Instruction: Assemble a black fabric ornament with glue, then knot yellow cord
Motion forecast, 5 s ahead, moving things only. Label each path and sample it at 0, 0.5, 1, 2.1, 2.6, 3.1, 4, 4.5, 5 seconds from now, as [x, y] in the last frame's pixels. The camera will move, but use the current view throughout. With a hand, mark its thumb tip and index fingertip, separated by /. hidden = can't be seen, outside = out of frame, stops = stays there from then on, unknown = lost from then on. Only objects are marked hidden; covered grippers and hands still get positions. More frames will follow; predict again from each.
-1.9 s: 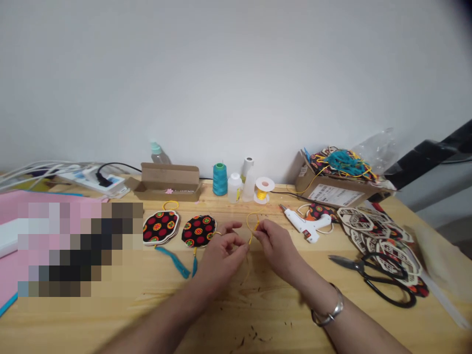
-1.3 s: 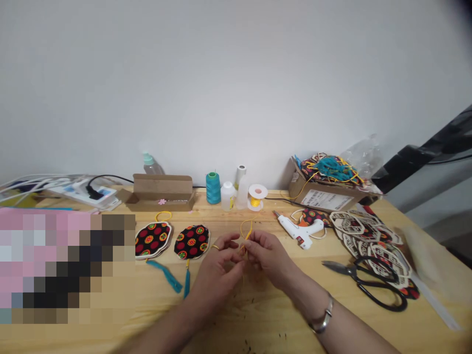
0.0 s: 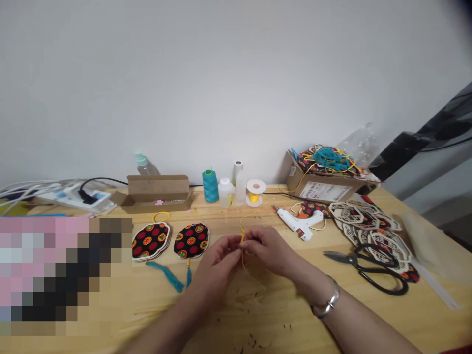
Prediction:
left hand: [245, 248]/[248, 239] [246, 244]/[245, 254] [245, 247]/[243, 254] [241, 242]/[240, 250] [238, 242]/[237, 247] [243, 244]/[245, 246] [251, 251]/[253, 256] [249, 249]/[251, 252] [249, 251]/[250, 258]
right hand: [244, 244]/[246, 251] [243, 247]/[244, 255] [242, 246]/[247, 250] [249, 241]/[251, 252] [238, 288]/[236, 291] [242, 243]/[244, 244] [249, 242]/[256, 252] [245, 246]/[250, 253] [249, 244]/[254, 254]

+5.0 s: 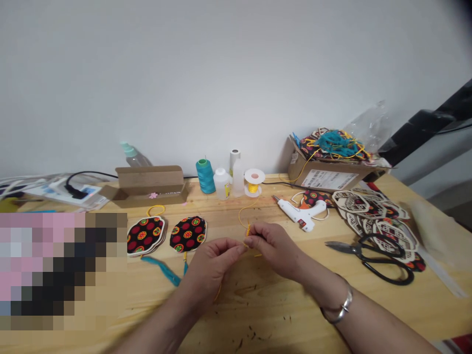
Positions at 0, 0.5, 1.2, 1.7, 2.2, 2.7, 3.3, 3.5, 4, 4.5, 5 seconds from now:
yellow knotted cord: [247, 237] [245, 239] [250, 232] [252, 230] [246, 235] [244, 238] [245, 240] [245, 241] [237, 236] [234, 236] [239, 233]
left hand: [246, 245]/[248, 253] [244, 245]/[246, 252] [238, 240]/[240, 244] [245, 258]/[256, 262] [243, 247]/[240, 237] [245, 247]/[246, 239] [245, 245]/[247, 253] [246, 247]/[245, 258] [237, 236]/[237, 244] [235, 234]/[234, 239] [242, 239]/[243, 241]
right hand: [246, 238]/[252, 248] [243, 244]/[246, 250] [254, 228]/[260, 237] [248, 232]/[253, 241] [246, 238]/[254, 247] [245, 240]/[248, 247] [245, 244]/[250, 247] [243, 245]/[249, 247] [247, 236]/[250, 242] [239, 269]/[237, 270] [241, 236]/[239, 239]

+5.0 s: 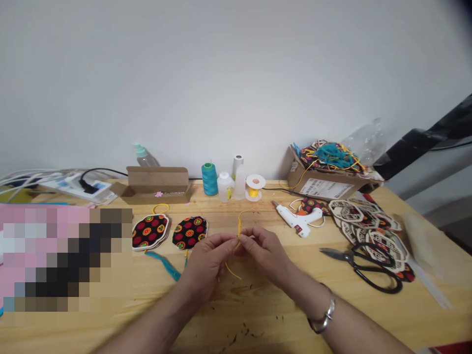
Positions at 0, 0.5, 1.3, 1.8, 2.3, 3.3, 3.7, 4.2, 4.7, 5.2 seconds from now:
yellow knotted cord: [239, 234] [245, 236] [244, 237] [246, 236] [248, 238] [242, 238] [242, 238] [239, 237] stops
left hand: [242, 239]/[242, 242] [245, 243]/[249, 244] [244, 243]/[247, 248] [241, 240]/[243, 245] [248, 256]/[250, 265] [244, 246]/[250, 246] [243, 247]/[247, 248] [238, 237]/[239, 242] [240, 240]/[240, 244] [238, 239]/[237, 241]
right hand: [241, 237]/[239, 240] [244, 238]/[247, 245] [243, 241]/[245, 245] [249, 234]/[252, 243] [246, 233]/[250, 241] [244, 241]/[246, 248] [242, 243]/[245, 247] [245, 239]/[248, 247] [237, 269]/[233, 269] [236, 271]/[237, 272]

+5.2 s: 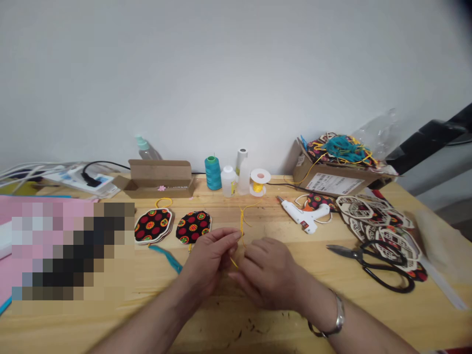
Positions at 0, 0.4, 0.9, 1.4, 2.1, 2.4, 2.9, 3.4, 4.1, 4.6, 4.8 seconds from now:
yellow knotted cord: [241, 234] [246, 232] [251, 232] [251, 234] [248, 231] [248, 233] [250, 232] [251, 230] [248, 233] stops
left hand: [243, 233]/[241, 236] [248, 240]/[253, 239] [249, 241]/[253, 241] [249, 239]/[252, 239] [249, 238]/[251, 240] [248, 240]/[248, 246] [243, 238]/[243, 248] [253, 251]/[254, 260] [250, 248]/[254, 228] [250, 242]/[253, 242] [250, 241]/[250, 248]
right hand: [241, 267]/[241, 267] [244, 233]/[245, 237] [249, 234]/[255, 244] [247, 237]/[252, 242] [247, 235]/[250, 242] [248, 237]/[251, 242] [255, 230]/[254, 237] [248, 233]/[252, 240] [249, 237]/[251, 244] stops

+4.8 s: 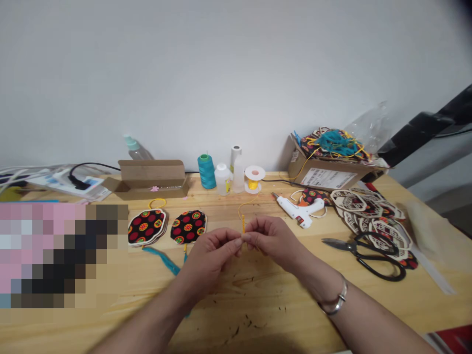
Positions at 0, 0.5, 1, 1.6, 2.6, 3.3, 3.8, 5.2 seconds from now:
left hand: [245, 239]/[245, 245] [241, 233]/[239, 242] [238, 228]/[237, 234] [241, 233]/[241, 235] [246, 237]/[249, 242] [239, 233]/[243, 236] [247, 247]/[246, 257] [246, 242]/[246, 246]
right hand: [243, 236]/[246, 239] [245, 233]/[242, 234] [239, 255]/[239, 258] [245, 229]/[242, 230] [245, 230]/[248, 236] [250, 230]/[253, 237] [249, 227]/[250, 234] [243, 237]/[247, 240]

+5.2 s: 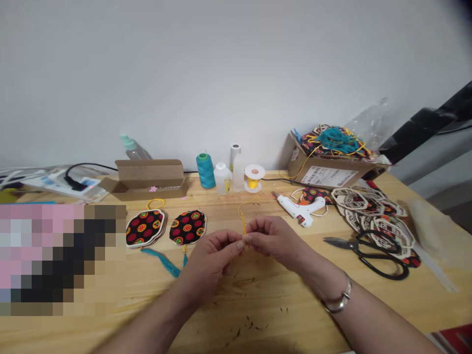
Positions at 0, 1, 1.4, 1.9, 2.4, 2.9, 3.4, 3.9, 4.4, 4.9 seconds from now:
left hand: [246, 242]/[246, 247] [239, 232]/[239, 236] [236, 231]/[234, 235] [243, 236]/[244, 239] [246, 240]/[252, 237] [246, 238]/[251, 244] [245, 238]/[248, 247] [241, 237]/[241, 241] [248, 249]/[251, 255] [247, 248]/[243, 246]
right hand: [243, 238]/[248, 241] [238, 256]/[241, 260] [229, 287]/[240, 281] [242, 228]/[245, 232] [244, 231]/[250, 239] [244, 231]/[249, 241] [246, 236]/[251, 244] [253, 227]/[253, 233] [249, 226]/[250, 233] [246, 233]/[250, 238]

